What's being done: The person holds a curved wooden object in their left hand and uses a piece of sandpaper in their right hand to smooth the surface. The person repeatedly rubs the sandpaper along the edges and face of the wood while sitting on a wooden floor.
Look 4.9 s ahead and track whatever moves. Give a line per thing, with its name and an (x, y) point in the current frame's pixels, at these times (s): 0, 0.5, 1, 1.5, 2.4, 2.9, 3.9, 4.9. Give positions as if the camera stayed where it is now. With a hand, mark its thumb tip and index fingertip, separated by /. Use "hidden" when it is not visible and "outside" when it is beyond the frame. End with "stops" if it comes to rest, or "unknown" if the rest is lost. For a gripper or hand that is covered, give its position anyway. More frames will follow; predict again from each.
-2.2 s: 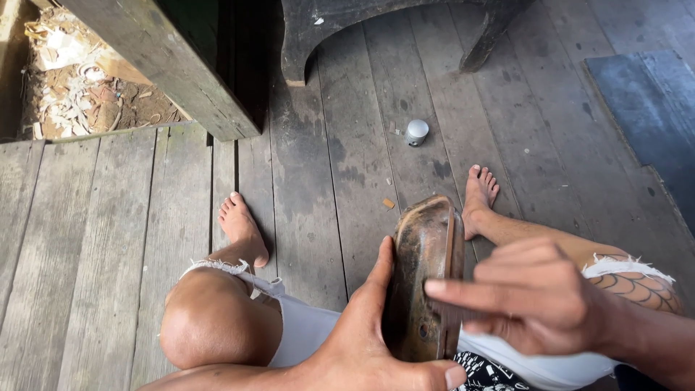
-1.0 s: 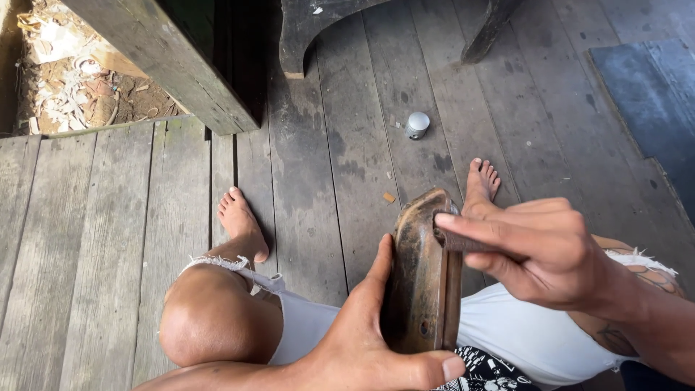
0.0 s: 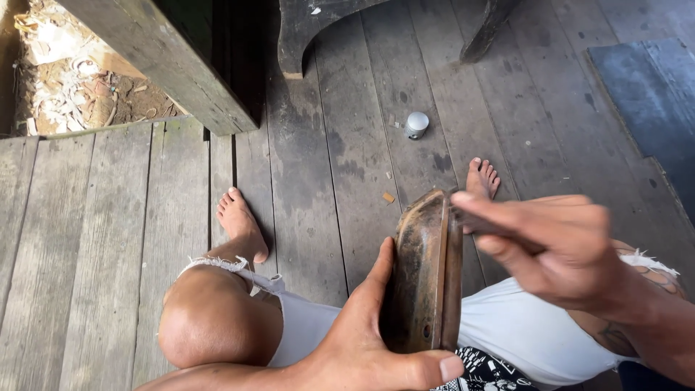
folded dark brown sandpaper: (486, 225) (477, 250) (472, 244) (479, 236) (476, 255) (469, 260) (472, 252) (477, 245)
left hand: (443, 363)/(396, 244) (443, 369)/(409, 242) (443, 369)/(398, 239) (445, 373)/(393, 239) (448, 381)/(391, 236) (450, 379)/(388, 237) (450, 378)/(390, 246) (451, 387)/(389, 243)
right hand: (478, 248)/(466, 204) (489, 261)/(469, 230) (469, 265)/(454, 221) (474, 255)/(462, 213) (480, 270)/(462, 236) (472, 280)/(453, 240) (468, 273)/(451, 234) (471, 264)/(455, 225)

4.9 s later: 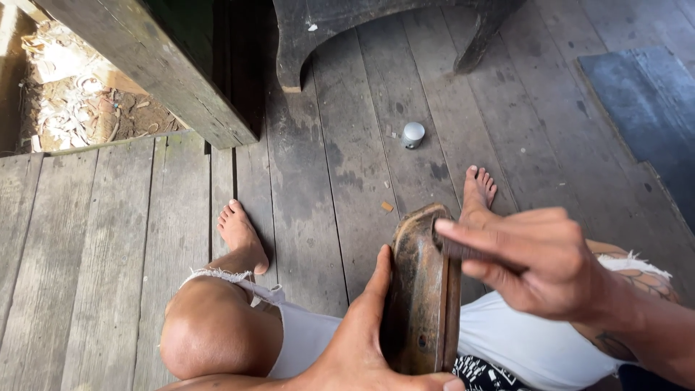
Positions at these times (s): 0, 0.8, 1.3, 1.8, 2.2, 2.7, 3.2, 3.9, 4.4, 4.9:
folded dark brown sandpaper: (469, 249) (468, 245) (462, 252) (462, 250) (461, 244) (558, 205) (557, 213) (512, 232) (473, 297) (470, 282)
left hand: (446, 389)/(385, 249) (445, 379)/(388, 253) (444, 380)/(388, 255) (443, 375)/(390, 253) (438, 370)/(384, 257) (421, 380)/(382, 250) (421, 364)/(384, 249) (427, 369)/(390, 256) (429, 372)/(389, 256) outside/(387, 254)
right hand: (464, 267)/(447, 230) (466, 264)/(446, 230) (460, 270)/(440, 230) (461, 268)/(442, 231) (459, 264)/(440, 226) (539, 221)/(530, 178) (540, 234)/(526, 190) (510, 247)/(492, 208) (477, 308)/(450, 273) (468, 296)/(454, 252)

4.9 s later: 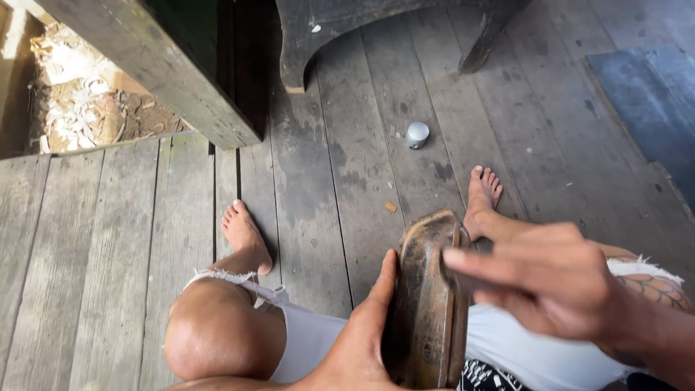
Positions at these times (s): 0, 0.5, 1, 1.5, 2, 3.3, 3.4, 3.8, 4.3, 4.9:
folded dark brown sandpaper: (472, 281) (482, 229) (478, 269) (485, 243) (495, 250) (472, 273) (467, 288) (474, 243) (466, 306) (469, 250)
left hand: outside/(390, 254) outside/(392, 254) outside/(390, 255) outside/(385, 252) outside/(382, 249) outside/(386, 249) outside/(385, 253) (446, 386)/(392, 253) outside/(387, 254) (444, 384)/(387, 255)
right hand: (471, 296)/(457, 251) (474, 256)/(461, 215) (473, 290)/(453, 244) (473, 261)/(455, 221) (483, 267)/(470, 225) (468, 294)/(449, 253) (467, 305)/(447, 261) (470, 262)/(452, 226) (466, 314)/(445, 273) (467, 266)/(451, 231)

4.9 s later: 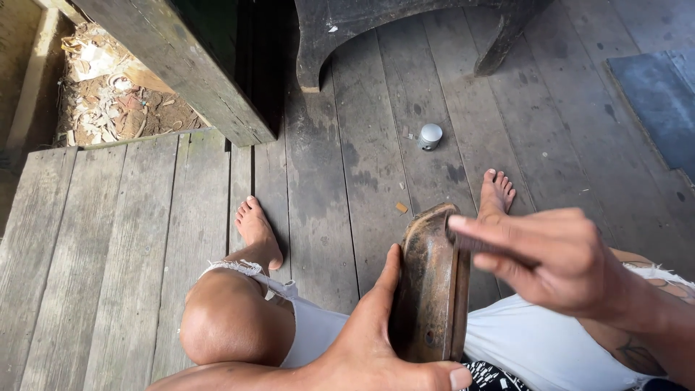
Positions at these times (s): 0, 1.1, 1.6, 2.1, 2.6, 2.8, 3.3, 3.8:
curved brown oblong cover: (430, 286) (434, 288) (438, 289) (435, 282) (441, 269) (441, 270) (436, 277) (435, 278)
folded dark brown sandpaper: (481, 245) (479, 263) (480, 296) (474, 298) (478, 284) (473, 279) (470, 320) (482, 270)
left hand: (451, 375)/(398, 250) (451, 377)/(400, 256) (453, 388)/(401, 250) (452, 382)/(404, 244) (464, 367)/(448, 230) (454, 358)/(427, 227) (454, 369)/(433, 232) (459, 370)/(438, 230)
right hand: (478, 262)/(464, 226) (478, 285)/(463, 234) (482, 307)/(459, 270) (479, 315)/(456, 267) (482, 299)/(460, 260) (478, 293)/(456, 256) (475, 334)/(452, 288) (481, 289)/(465, 240)

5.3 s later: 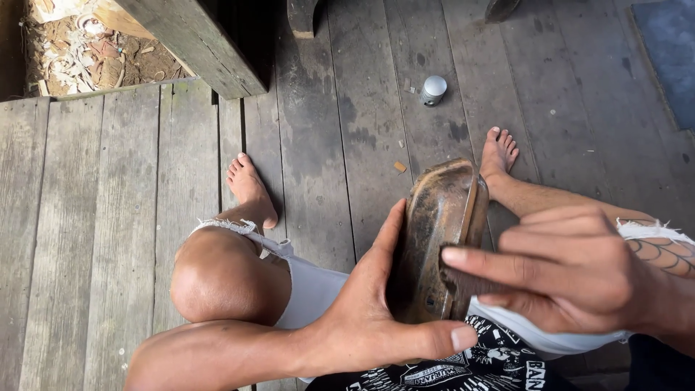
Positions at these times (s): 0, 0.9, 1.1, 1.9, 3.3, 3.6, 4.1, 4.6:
folded dark brown sandpaper: (472, 281) (482, 238) (474, 282) (473, 273) (469, 281) (471, 272) (467, 287) (473, 267)
left hand: (459, 338)/(429, 196) (460, 337)/(441, 200) (461, 344)/(435, 202) (458, 340)/(438, 207) (459, 343)/(429, 202) (459, 339)/(420, 204) (459, 342)/(434, 202) (456, 340)/(428, 203)
right hand: (476, 295)/(454, 255) (485, 253)/(469, 209) (479, 298)/(458, 253) (476, 285)/(454, 242) (477, 298)/(454, 255) (477, 278)/(454, 240) (473, 303)/(451, 257) (475, 280)/(454, 235)

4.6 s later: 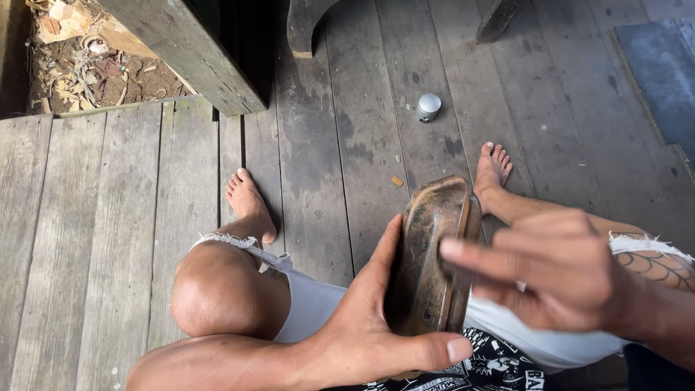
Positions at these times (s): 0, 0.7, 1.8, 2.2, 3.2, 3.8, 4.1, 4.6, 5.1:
folded dark brown sandpaper: (469, 275) (477, 233) (484, 225) (469, 286) (482, 227) (467, 278) (464, 284) (468, 265) (474, 238)
right hand: (472, 288)/(450, 243) (477, 254)/(461, 212) (477, 243)/(466, 201) (470, 302)/(452, 258) (476, 244)/(466, 201) (471, 289)/(448, 247) (465, 297)/(447, 256) (466, 277)/(453, 234) (468, 251)/(458, 211)

